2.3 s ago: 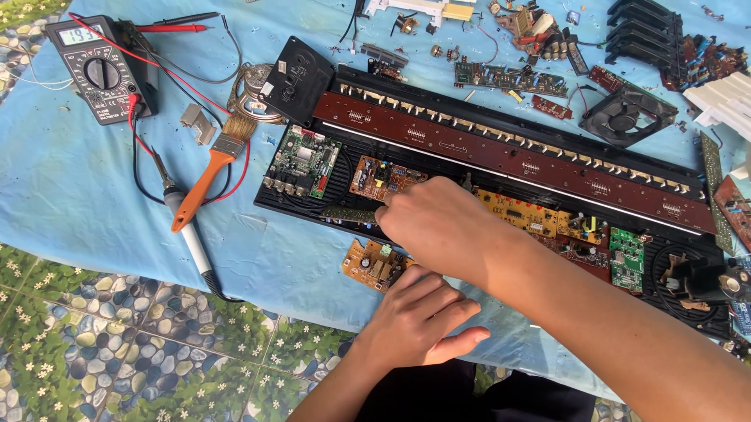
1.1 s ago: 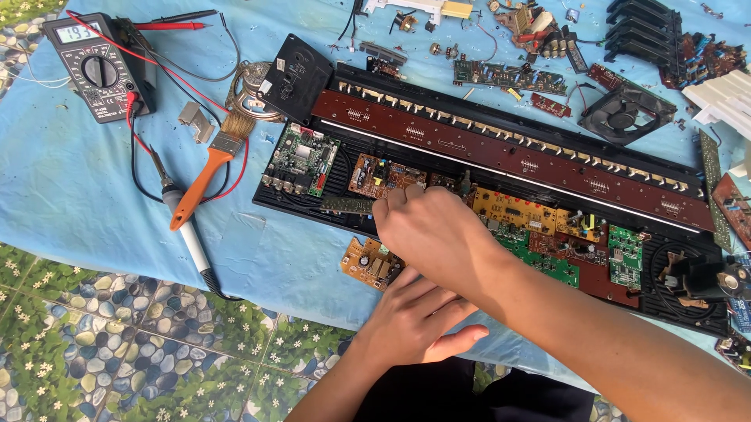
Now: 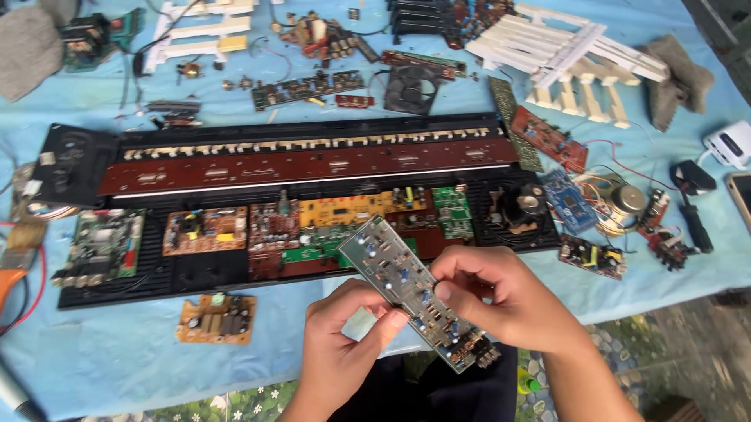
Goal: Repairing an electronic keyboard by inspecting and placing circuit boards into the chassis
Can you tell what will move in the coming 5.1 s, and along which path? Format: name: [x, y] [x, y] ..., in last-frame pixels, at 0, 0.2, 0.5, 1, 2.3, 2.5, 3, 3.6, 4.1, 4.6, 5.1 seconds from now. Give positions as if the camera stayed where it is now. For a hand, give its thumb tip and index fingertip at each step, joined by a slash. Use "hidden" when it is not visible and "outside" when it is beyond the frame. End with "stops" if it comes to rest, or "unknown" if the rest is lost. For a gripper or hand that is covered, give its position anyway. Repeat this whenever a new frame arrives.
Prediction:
long grey-green circuit board with black end connector: [417, 293] [460, 288] [503, 286] [465, 272] [532, 178] [472, 118] [447, 153] [436, 154] [436, 154] [452, 152] [452, 152]
left hand: [403, 310]/[393, 313] [446, 306]/[437, 312] [492, 302]/[480, 306] [460, 291]/[448, 294] [500, 368]/[461, 372] [487, 355]/[458, 365] [498, 350]/[454, 365] [496, 354]/[452, 363] [493, 354]/[451, 365] [487, 355]/[455, 366] [472, 342]/[464, 356]
right hand: [436, 286]/[442, 299] [484, 289]/[485, 298] [530, 289]/[527, 292] [553, 332]/[548, 249] [531, 239]/[539, 186] [507, 146]/[498, 100] [481, 168]/[464, 137] [469, 169]/[454, 141] [468, 170]/[453, 140] [576, 52]/[592, 97] [639, 197]/[637, 191]

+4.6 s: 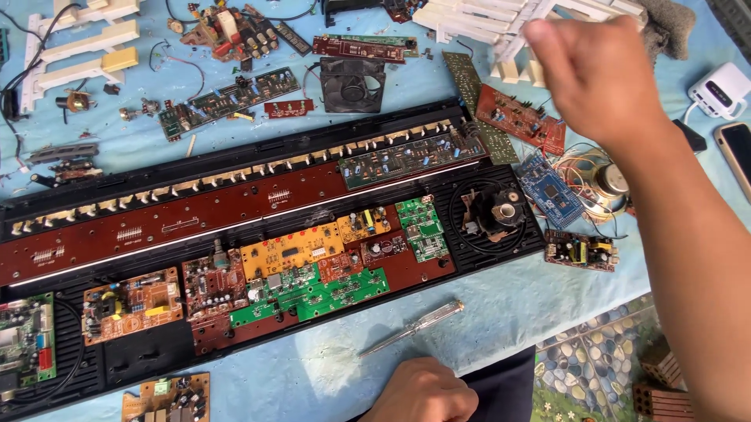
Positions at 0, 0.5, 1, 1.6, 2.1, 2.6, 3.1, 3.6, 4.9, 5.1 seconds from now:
long brown circuit board with blue capacitors and olive underside: [476, 108] [476, 108] [476, 108] [476, 108] [476, 108] [476, 108] [477, 105] [528, 90] [191, 159] [212, 186]
left hand: [475, 401]/outside [458, 379]/[452, 395] [465, 375]/[454, 394] [459, 372]/[450, 397] [460, 372]/[452, 398] [467, 378]/[458, 396] [468, 381]/[459, 397] [473, 379]/[462, 398] [208, 200]/[200, 148] [226, 220]/[219, 171]
right hand: [542, 26]/[566, 80] [628, 185]/[625, 176] [568, 214]/[591, 189] [670, 109]/[666, 104] [637, 268]/[637, 228] [581, 249]/[587, 227] [488, 172]/[512, 149] [565, 105]/[574, 136] [609, 295]/[557, 273] [601, 289]/[556, 270]

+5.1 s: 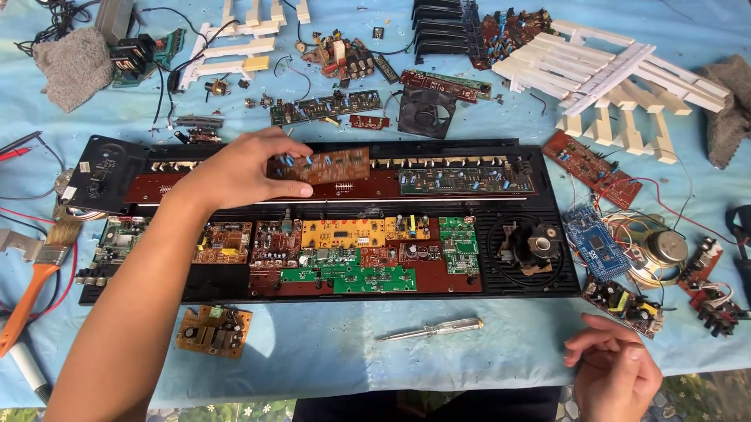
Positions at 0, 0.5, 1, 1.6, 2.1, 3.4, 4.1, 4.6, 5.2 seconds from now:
long brown circuit board with blue capacitors and olive underside: [300, 168] [327, 181] [278, 156] [204, 169] [249, 187] [256, 185] [244, 186] [209, 190] [202, 187]
left hand: [307, 192]/[310, 156] [333, 204]/[335, 170] [283, 185]/[285, 150] [212, 194]/[216, 153] [254, 210]/[259, 170] [259, 206]/[269, 170] [233, 206]/[246, 181] [195, 213]/[211, 181] [196, 210]/[209, 171]
right hand: [633, 345]/[590, 320] [626, 338]/[588, 319] [624, 338]/[589, 319] [617, 331]/[590, 320] stops

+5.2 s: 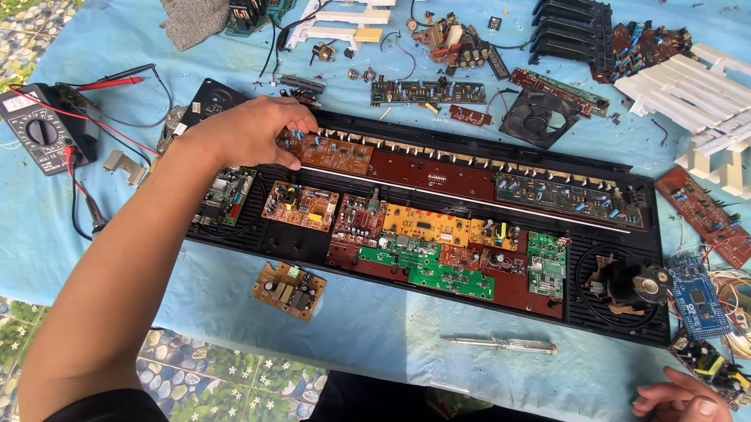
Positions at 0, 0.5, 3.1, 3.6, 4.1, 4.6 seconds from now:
long dark green circuit board with potentiometers: [428, 93] [428, 93] [428, 93] [437, 95] [439, 95] [440, 188]
left hand: [293, 170]/[311, 135] [287, 168]/[305, 133] [320, 90]/[337, 86] [400, 109]/[409, 78] [394, 112]/[404, 83] [392, 194]/[410, 158]
right hand: [696, 388]/[664, 368] [696, 391]/[667, 370] [711, 395]/[674, 373] [714, 394]/[662, 389] [713, 393]/[672, 374] [711, 396]/[671, 374]

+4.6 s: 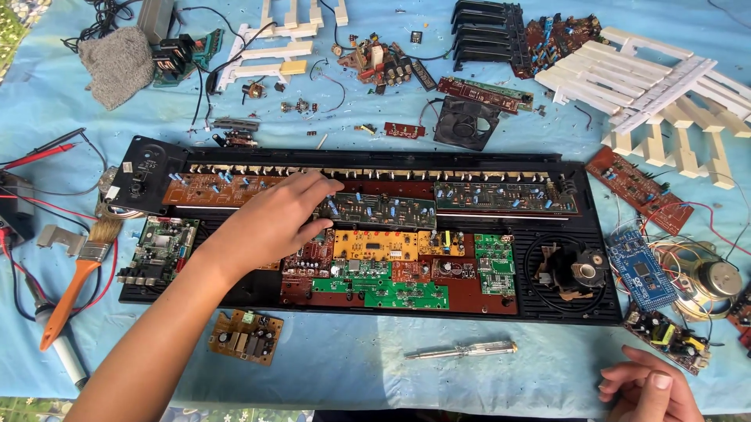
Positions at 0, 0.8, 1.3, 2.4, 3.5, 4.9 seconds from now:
long dark green circuit board with potentiometers: [373, 211] [375, 202] [375, 202] [373, 202] [355, 112] [340, 119]
left hand: [328, 224]/[340, 186] [332, 224]/[345, 172] [328, 223]/[333, 165] [339, 224]/[352, 171] [354, 140]/[347, 93] [445, 217]/[455, 168]

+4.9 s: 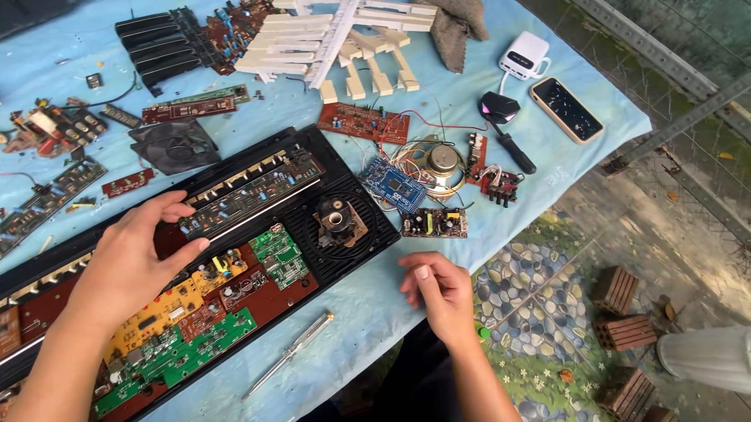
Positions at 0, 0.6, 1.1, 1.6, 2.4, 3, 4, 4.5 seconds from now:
left hand: [202, 245]/[184, 193] [207, 244]/[189, 192] [203, 244]/[186, 193] [204, 246]/[188, 194] [121, 393]/[133, 370] [247, 415]/[242, 378] outside/[231, 403] outside/[229, 417]
right hand: [420, 266]/[401, 265] [421, 267]/[403, 265] [422, 266]/[403, 264] [423, 266]/[403, 265] [426, 265]/[407, 266] [418, 257]/[404, 260] [422, 241]/[415, 249] [422, 237]/[419, 245]

